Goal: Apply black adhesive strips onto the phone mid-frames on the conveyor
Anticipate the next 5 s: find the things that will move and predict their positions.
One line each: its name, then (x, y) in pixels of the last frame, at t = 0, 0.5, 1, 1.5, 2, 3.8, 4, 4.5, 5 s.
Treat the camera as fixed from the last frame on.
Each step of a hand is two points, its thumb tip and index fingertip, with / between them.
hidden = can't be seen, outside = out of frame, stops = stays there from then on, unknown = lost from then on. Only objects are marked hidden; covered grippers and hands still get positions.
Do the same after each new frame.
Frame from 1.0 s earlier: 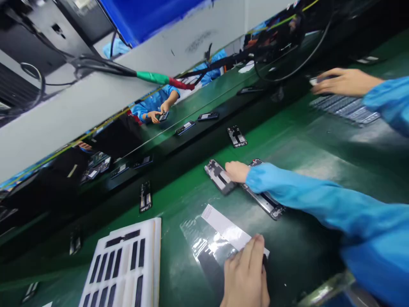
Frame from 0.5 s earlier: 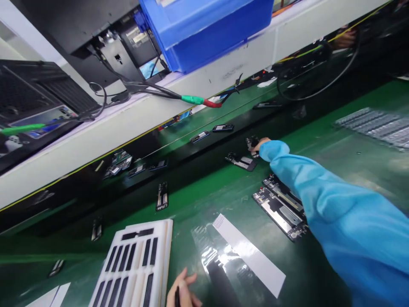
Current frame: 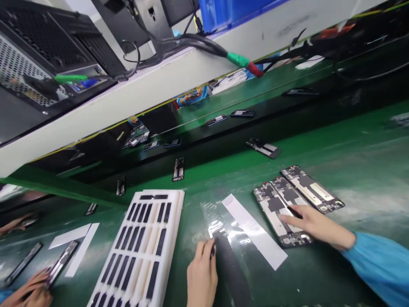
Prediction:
black and silver phone mid-frame: (263, 148) (263, 148) (263, 148) (263, 148) (263, 148) (250, 164) (232, 234) (231, 250) (232, 248)
black and silver phone mid-frame: (279, 215) (271, 220) stops
black tweezers: (295, 212) (251, 239) (233, 225) (236, 222) (236, 236) hidden (245, 229) (233, 213) (230, 212)
bunch of black flex strips: (213, 251) hidden hidden hidden (209, 250) (186, 239) (200, 246) hidden hidden
left hand: (210, 252)/(216, 241) (212, 261)/(222, 240) (214, 256)/(224, 236) (216, 255)/(224, 237) (212, 244)/(218, 237) (193, 233)/(194, 229) (204, 239)/(207, 233) (218, 252)/(221, 229) (222, 250)/(221, 228)
right hand: (279, 211)/(286, 216) (249, 215)/(244, 234) (228, 222)/(227, 227) (230, 217)/(228, 220) (230, 230)/(223, 231) (249, 180)/(256, 176) (232, 236)/(238, 238) (233, 193)/(233, 212) (226, 205)/(227, 214)

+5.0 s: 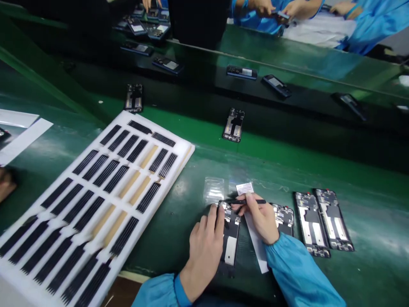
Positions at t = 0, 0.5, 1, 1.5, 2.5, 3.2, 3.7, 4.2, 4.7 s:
black tweezers: (244, 201) (244, 202) (253, 199) (245, 200) (248, 205) (249, 207) (250, 206) (251, 207) (248, 202)
left hand: (211, 228)/(221, 208) (213, 226)/(221, 206) (211, 226)/(219, 205) (214, 222)/(220, 207) (222, 212)/(225, 216) (221, 213)/(224, 222) (222, 213)/(224, 222) (221, 213)/(223, 220) (217, 211)/(213, 200)
right hand: (246, 194)/(236, 200) (245, 195)/(236, 200) (259, 189)/(247, 198) (247, 192)/(237, 198) (250, 198)/(238, 205) (251, 200)/(237, 205) (250, 200)/(238, 204) (250, 201)/(238, 204) (248, 196)/(236, 195)

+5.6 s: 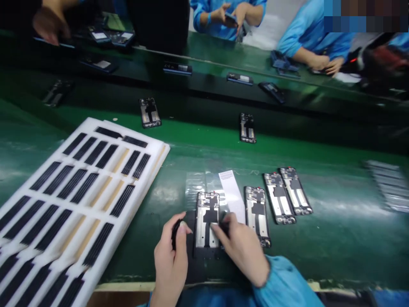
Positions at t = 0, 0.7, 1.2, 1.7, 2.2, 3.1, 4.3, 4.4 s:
black and silver phone mid-frame: (208, 223) (319, 149) (335, 149) (335, 149) (335, 149) (335, 149) hidden hidden
black tweezers: (224, 227) (233, 210) (240, 197) (246, 161) (239, 163) (251, 165) (288, 208) (294, 194)
bunch of black flex strips: (176, 233) (155, 240) (187, 223) hidden hidden (212, 178) (238, 220) (226, 210)
left hand: (183, 226)/(182, 216) (166, 229)/(164, 217) (188, 229)/(195, 215) (198, 204)/(212, 191) (203, 184)/(217, 172) (218, 175)/(221, 174) (245, 214)/(255, 204) (230, 206)/(231, 192)
right hand: (219, 223)/(225, 223) (305, 119)/(334, 134) (253, 183)/(237, 194) (249, 153)/(243, 161) (240, 157)/(233, 165) (254, 158)/(242, 164) (285, 207)/(271, 210) (289, 184)/(271, 186)

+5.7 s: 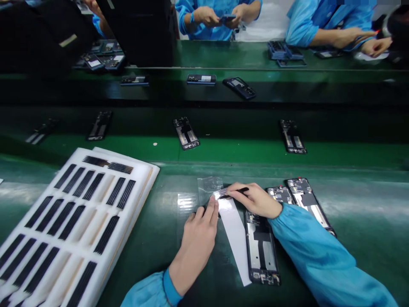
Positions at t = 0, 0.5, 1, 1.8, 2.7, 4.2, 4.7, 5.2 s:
black and silver phone mid-frame: (293, 136) (293, 136) (293, 136) (293, 136) (293, 136) hidden (332, 151) (247, 266)
black tweezers: (233, 193) (243, 184) (276, 207) (387, 297) hidden hidden hidden hidden
bunch of black flex strips: (202, 211) (217, 212) (237, 249) hidden hidden hidden hidden hidden
left hand: (202, 222)/(217, 203) (203, 219)/(216, 202) (232, 255)/(240, 257) (261, 284)/(279, 273) (253, 274)/(273, 263) (175, 240)/(174, 217) (164, 252)/(164, 228) (171, 267)/(188, 243)
right hand: (229, 192)/(223, 196) (241, 180)/(229, 182) (272, 201)/(258, 210) (365, 282)/(340, 250) outside/(270, 268) unknown

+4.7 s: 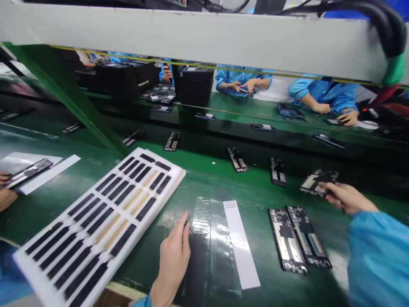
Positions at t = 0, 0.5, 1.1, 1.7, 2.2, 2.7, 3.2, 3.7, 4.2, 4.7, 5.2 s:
black and silver phone mid-frame: (318, 182) (250, 265) (248, 259) stops
black tweezers: hidden hidden (224, 237) (232, 248) (232, 250) (254, 200) (240, 197) (239, 197) (251, 216) (250, 228) (262, 250)
bunch of black flex strips: hidden hidden hidden (197, 248) (201, 253) (196, 213) (203, 214) (210, 214) (217, 214) (221, 226) (226, 238)
left hand: (187, 229)/(188, 214) (183, 252)/(199, 238) (184, 261)/(202, 241) (202, 243)/(210, 240) (208, 245)/(215, 243) (200, 219)/(207, 213) (205, 213)/(220, 202) (207, 213)/(221, 201) (223, 216)/(226, 213) (228, 229)/(234, 227) (229, 236)/(240, 231)
right hand: (316, 178)/(322, 193) (262, 268)/(268, 282) (220, 232)/(217, 235) (234, 243)/(225, 241) (231, 243)/(222, 239) (251, 200)/(245, 202) (241, 192)/(237, 197) (240, 192)/(235, 197) (250, 211)/(240, 215) (250, 223)/(239, 224) (256, 248)/(245, 240)

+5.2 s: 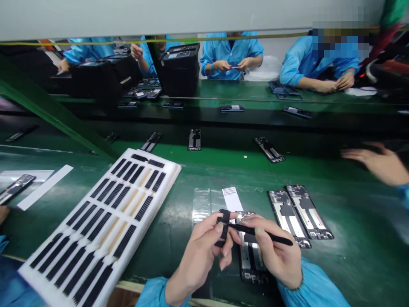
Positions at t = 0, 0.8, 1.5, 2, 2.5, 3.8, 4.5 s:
black tweezers: (259, 233) (252, 193) (251, 190) (251, 186) (253, 189) (335, 278) hidden
bunch of black flex strips: (223, 227) (208, 202) (215, 200) hidden hidden hidden hidden
left hand: (225, 224)/(236, 217) (213, 212)/(229, 198) (218, 208)/(232, 196) (217, 209)/(232, 196) (218, 209)/(233, 195) (258, 280)/(267, 271) (258, 281)/(268, 270)
right hand: (254, 232)/(242, 225) (252, 187)/(247, 192) (248, 188)/(243, 192) (248, 183)/(240, 185) (252, 184)/(244, 185) (323, 259)/(302, 241) outside/(258, 273)

